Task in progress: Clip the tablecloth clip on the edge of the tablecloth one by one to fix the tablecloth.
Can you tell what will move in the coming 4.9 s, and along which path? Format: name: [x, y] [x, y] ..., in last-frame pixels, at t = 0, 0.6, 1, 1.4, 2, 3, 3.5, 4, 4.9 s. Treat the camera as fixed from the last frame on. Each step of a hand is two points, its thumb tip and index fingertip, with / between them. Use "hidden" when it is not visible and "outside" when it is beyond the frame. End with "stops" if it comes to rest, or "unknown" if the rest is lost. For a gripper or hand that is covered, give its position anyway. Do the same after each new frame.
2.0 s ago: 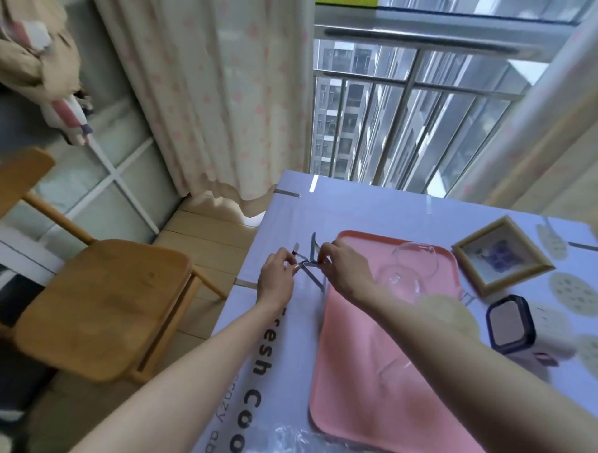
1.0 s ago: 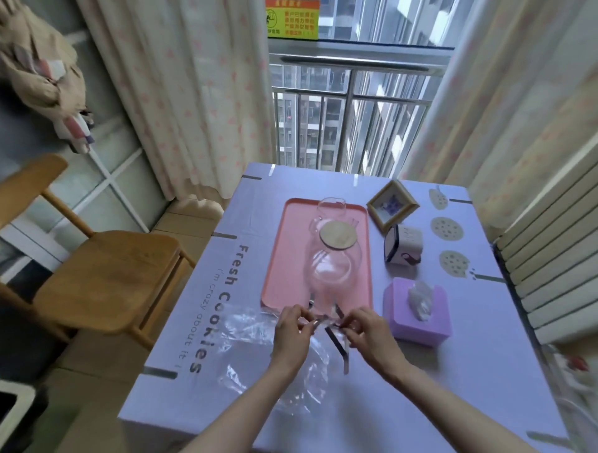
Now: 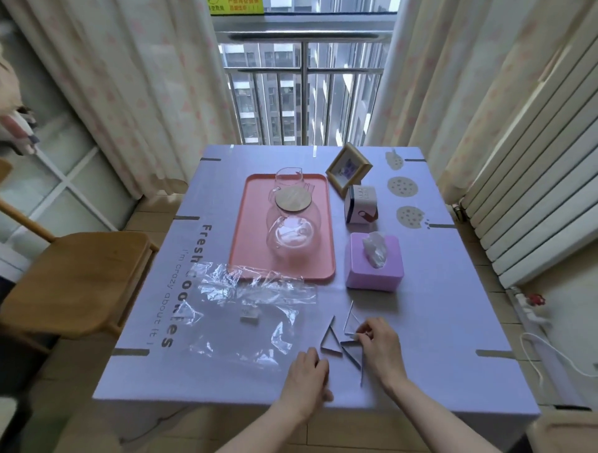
metal tablecloth clip: [351, 323] [342, 378] [330, 394] [323, 389] [319, 391] [317, 408] [311, 423] [314, 428] [307, 450]
left hand: [332, 432]/[320, 396] [328, 401]/[321, 368] [325, 421]/[324, 375] [316, 406]/[319, 368] [309, 397]/[316, 367] [315, 406]/[327, 385] [309, 410]/[316, 382] [306, 402]/[317, 389] [306, 404]/[319, 390]
right hand: [359, 337]/[360, 339] [344, 393]/[351, 392] [336, 408]/[340, 415] [328, 408]/[330, 410] [327, 404]/[324, 404] [320, 409]/[324, 398] [307, 434]/[313, 428] [302, 444]/[304, 436] outside/[306, 444]

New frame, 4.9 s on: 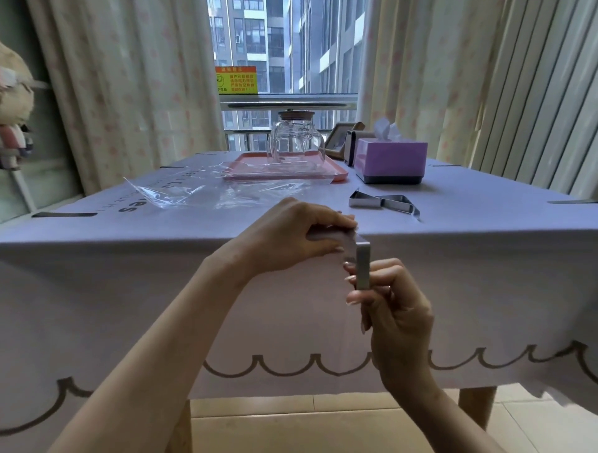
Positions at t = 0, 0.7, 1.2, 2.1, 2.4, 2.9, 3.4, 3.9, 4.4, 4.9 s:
metal tablecloth clip: [362, 261] [356, 261] [349, 255] [352, 245] stops
metal tablecloth clip: [399, 205] [399, 205] [399, 205] [399, 205] [399, 205] [399, 205] [399, 205] [400, 204] [417, 205] [441, 207]
left hand: [343, 244]/[360, 216] [343, 245]/[349, 221] [340, 246]/[345, 225] [335, 249]/[338, 218] [339, 245]/[338, 220] [353, 254]/[341, 215] [355, 252]/[340, 215] [365, 235]/[350, 219] [363, 233]/[346, 219] [427, 231]/[405, 232]
right hand: [358, 279]/[357, 283] [357, 281]/[354, 292] [345, 274]/[349, 283] [341, 261]/[352, 226] [346, 256]/[352, 226] [352, 242]/[348, 217] [356, 241]/[350, 220] [418, 201]/[395, 193] [451, 205]/[421, 192] [454, 216]/[444, 213]

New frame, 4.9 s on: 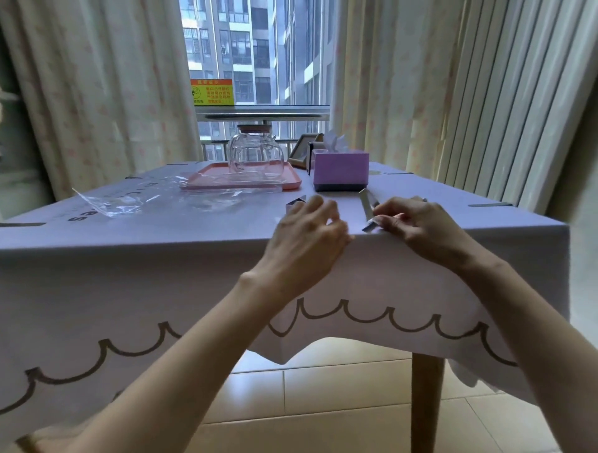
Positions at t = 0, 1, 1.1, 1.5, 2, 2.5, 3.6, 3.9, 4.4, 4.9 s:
metal tablecloth clip: [368, 211] [517, 187] [498, 211] [504, 214] [504, 224] [528, 220] [518, 242] [518, 241] [520, 238] [514, 238]
left hand: [346, 232]/[334, 234] [461, 220]/[427, 219] [469, 213]/[431, 214] [474, 223]/[466, 195] [477, 222]/[472, 210] [473, 223]/[488, 214] [471, 227]/[489, 219] [469, 227]/[487, 219] [471, 228]/[489, 220] [469, 228]/[482, 216]
right hand: [376, 219]/[369, 217] [507, 205]/[505, 195] [526, 218]/[517, 206] [505, 228]/[519, 209] [485, 249]/[507, 226] [515, 239]/[518, 232] [497, 255]/[508, 260] [504, 260]/[506, 256] [505, 255]/[529, 214] [506, 245]/[501, 217]

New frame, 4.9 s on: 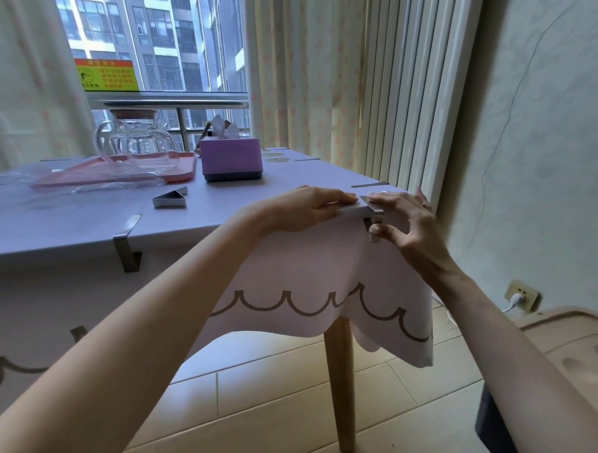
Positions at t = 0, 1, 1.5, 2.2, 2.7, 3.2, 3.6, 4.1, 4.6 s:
left hand: [341, 209]/[355, 197] [341, 208]/[354, 197] [342, 209]/[354, 197] [343, 206]/[357, 196] [347, 205]/[363, 194] [355, 189]/[353, 178] [306, 208]/[309, 204] [205, 214]/[214, 211] [23, 210]/[50, 211]
right hand: [368, 222]/[370, 196] [359, 227]/[366, 198] [359, 228]/[370, 196] [364, 234]/[376, 193] [369, 233]/[378, 201] [364, 232]/[382, 189] [373, 199]/[372, 199] [327, 194]/[328, 188] [159, 198]/[165, 198]

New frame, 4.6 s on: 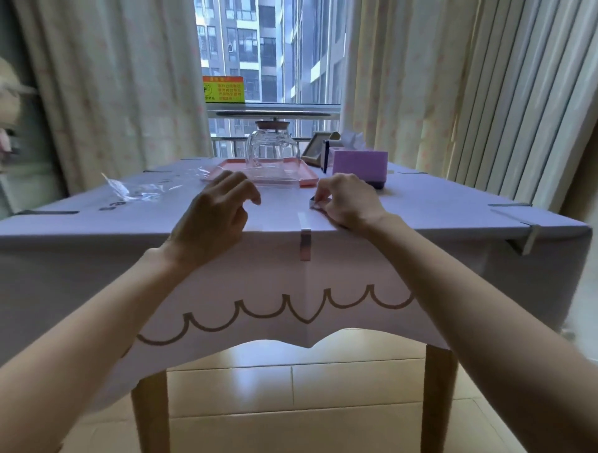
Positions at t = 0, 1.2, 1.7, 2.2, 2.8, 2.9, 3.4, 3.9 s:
metal tablecloth clip: [316, 202] [92, 193] [28, 230] [49, 246] [36, 243] [37, 237] [45, 258] [30, 252]
left hand: [233, 201]/[249, 203] [43, 233]/[67, 213] [47, 240]/[61, 208] [43, 238]/[65, 218] [34, 239]/[58, 218] [29, 238]/[60, 218] [31, 233]/[62, 217] [20, 259]/[55, 219]
right hand: [313, 200]/[314, 200] [88, 208]/[98, 201] [22, 253]/[30, 253] [50, 272]/[49, 262] [7, 262]/[35, 254] [0, 256]/[26, 248] [26, 286]/[51, 275] [22, 278]/[46, 236]

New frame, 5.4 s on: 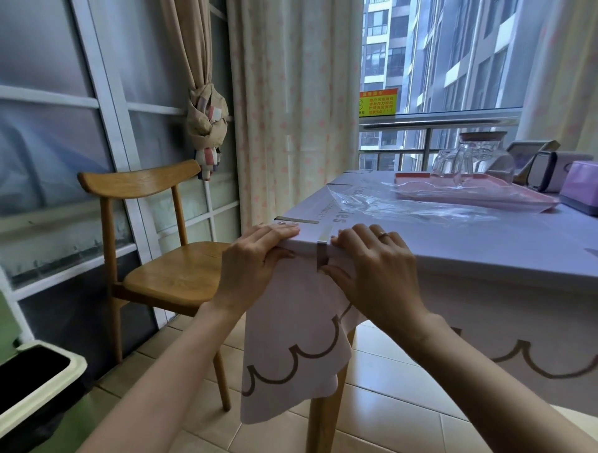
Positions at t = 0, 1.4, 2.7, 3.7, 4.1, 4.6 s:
metal tablecloth clip: [323, 246] [322, 252] [328, 233] [328, 233] [328, 233] hidden
left hand: [289, 243]/[295, 226] [326, 248]/[328, 232] [425, 236]/[394, 220] [278, 220]/[258, 224] [292, 227]/[286, 239] [291, 222]/[287, 242]
right hand: [326, 265]/[344, 248] [401, 269]/[397, 249] [438, 286]/[403, 255] [340, 284]/[329, 247] [340, 261]/[326, 235] [301, 291]/[312, 256]

